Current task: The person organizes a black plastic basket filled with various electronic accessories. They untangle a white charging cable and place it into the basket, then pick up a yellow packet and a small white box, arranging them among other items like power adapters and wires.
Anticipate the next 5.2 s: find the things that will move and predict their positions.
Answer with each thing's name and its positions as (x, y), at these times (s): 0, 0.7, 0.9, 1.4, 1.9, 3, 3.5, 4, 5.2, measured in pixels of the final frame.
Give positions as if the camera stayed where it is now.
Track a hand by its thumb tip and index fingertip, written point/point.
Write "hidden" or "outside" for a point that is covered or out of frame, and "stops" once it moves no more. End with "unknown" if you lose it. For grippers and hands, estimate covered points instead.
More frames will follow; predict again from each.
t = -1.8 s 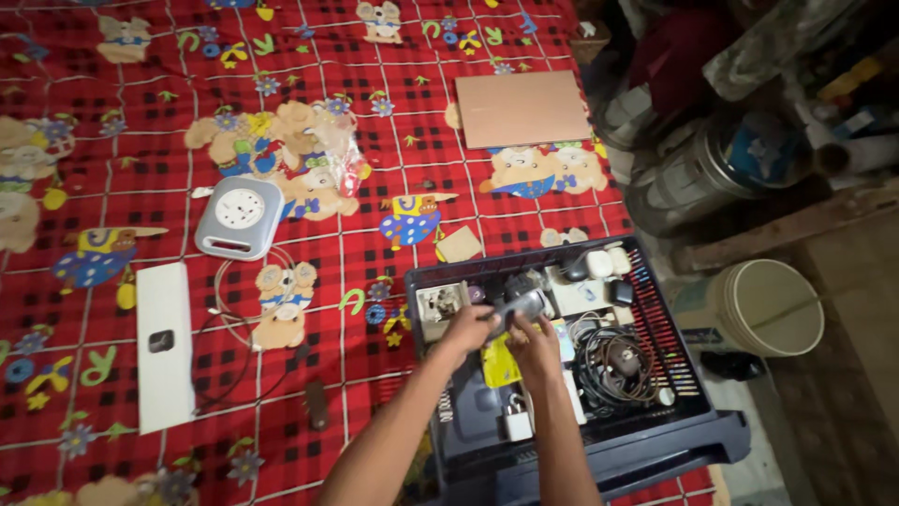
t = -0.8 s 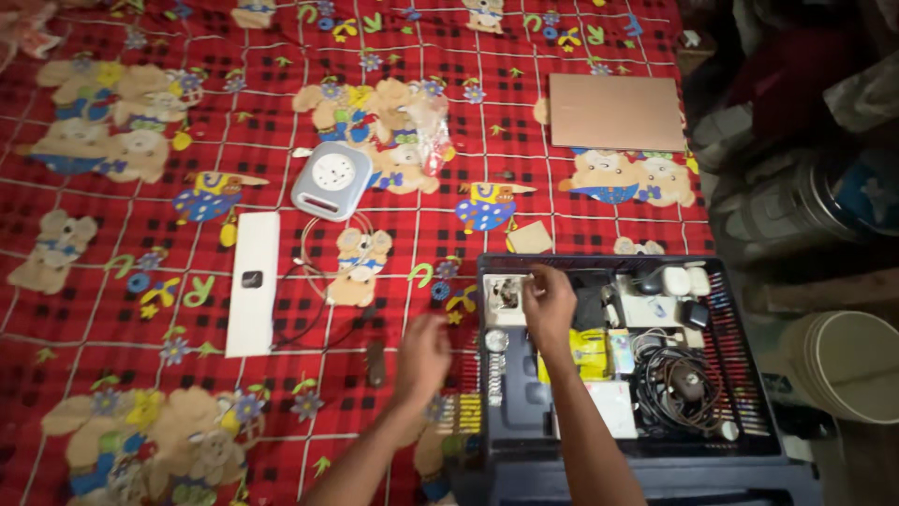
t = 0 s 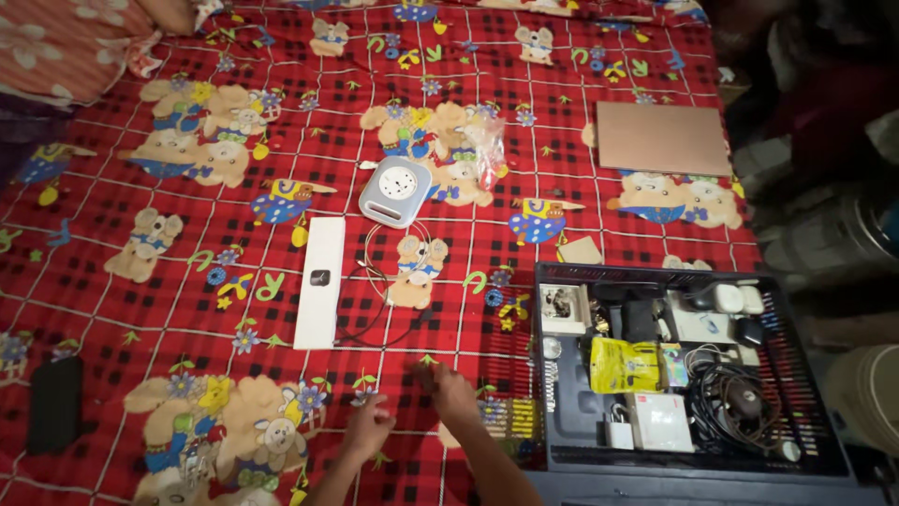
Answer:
small brown oblong object: (424, 377) (549, 352) (596, 355) (771, 390) hidden hidden hidden hidden hidden
thin black cable: (379, 323) (379, 323) (379, 323) (379, 323) (379, 323) (379, 323) (379, 323) (435, 327) (747, 448)
left hand: (402, 407)/(391, 386) (538, 311)/(547, 292) (586, 342)/(579, 303) (536, 354)/(533, 343) (553, 372)/(551, 362) (399, 346)/(395, 330) (372, 343)/(374, 336) (407, 295)/(412, 304) (710, 379)/(724, 402)
right hand: (433, 383)/(441, 372) (567, 371)/(572, 357) (612, 376)/(620, 366) (764, 401)/(777, 394) (770, 406)/(761, 415) (570, 333)/(568, 316) (429, 346)/(419, 318) (473, 305)/(476, 300) (832, 438)/(811, 454)

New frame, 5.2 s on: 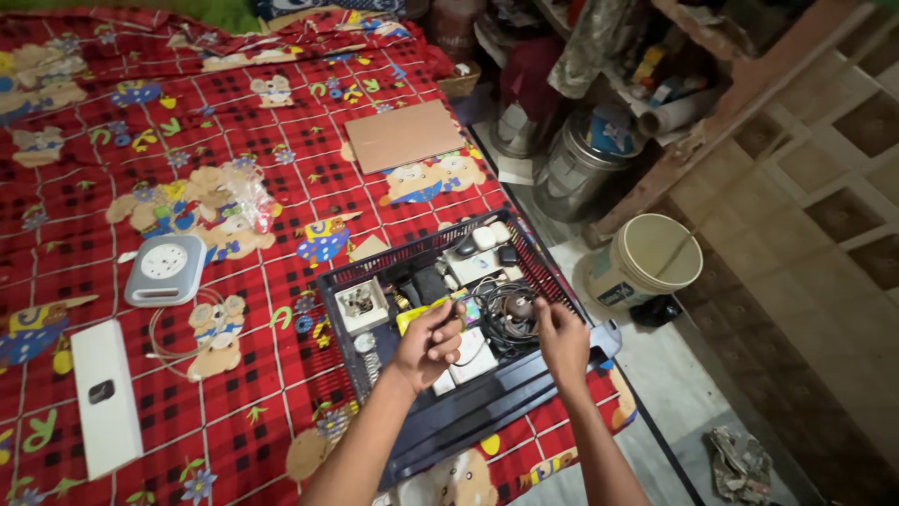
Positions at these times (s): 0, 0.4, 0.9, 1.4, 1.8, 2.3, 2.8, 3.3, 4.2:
thin black cable: (480, 337) (518, 319) (514, 351) (510, 382) (481, 358) (381, 301) (366, 298) (359, 302) (359, 302)
left hand: (444, 302)/(458, 313) (461, 290)/(488, 300) (502, 336)/(502, 346) (498, 346)/(501, 361) (468, 352)/(467, 348) (358, 321)/(350, 310) (352, 339)/(342, 328) (356, 338)/(339, 325) (269, 382)/(248, 348)
right hand: (541, 302)/(542, 319) (548, 344)/(547, 330) (502, 385)/(495, 373) (516, 344)/(503, 346) (479, 348)/(477, 352) (401, 294)/(398, 301) (379, 294)/(383, 296) (404, 286)/(398, 273) (317, 342)/(313, 330)

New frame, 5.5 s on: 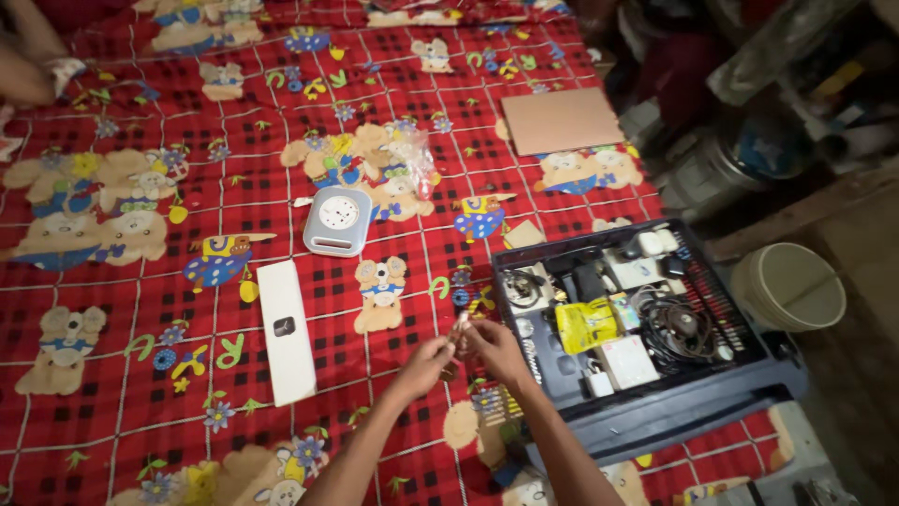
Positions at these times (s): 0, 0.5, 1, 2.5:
white charging cable: (458, 342) (568, 355) (625, 389) (661, 417)
left hand: (451, 344)/(459, 348) (517, 338)/(521, 336) (509, 282)/(521, 276) (565, 362)/(570, 363)
right hand: (468, 326)/(462, 330) (608, 353)/(606, 356) (767, 382)/(737, 386) outside

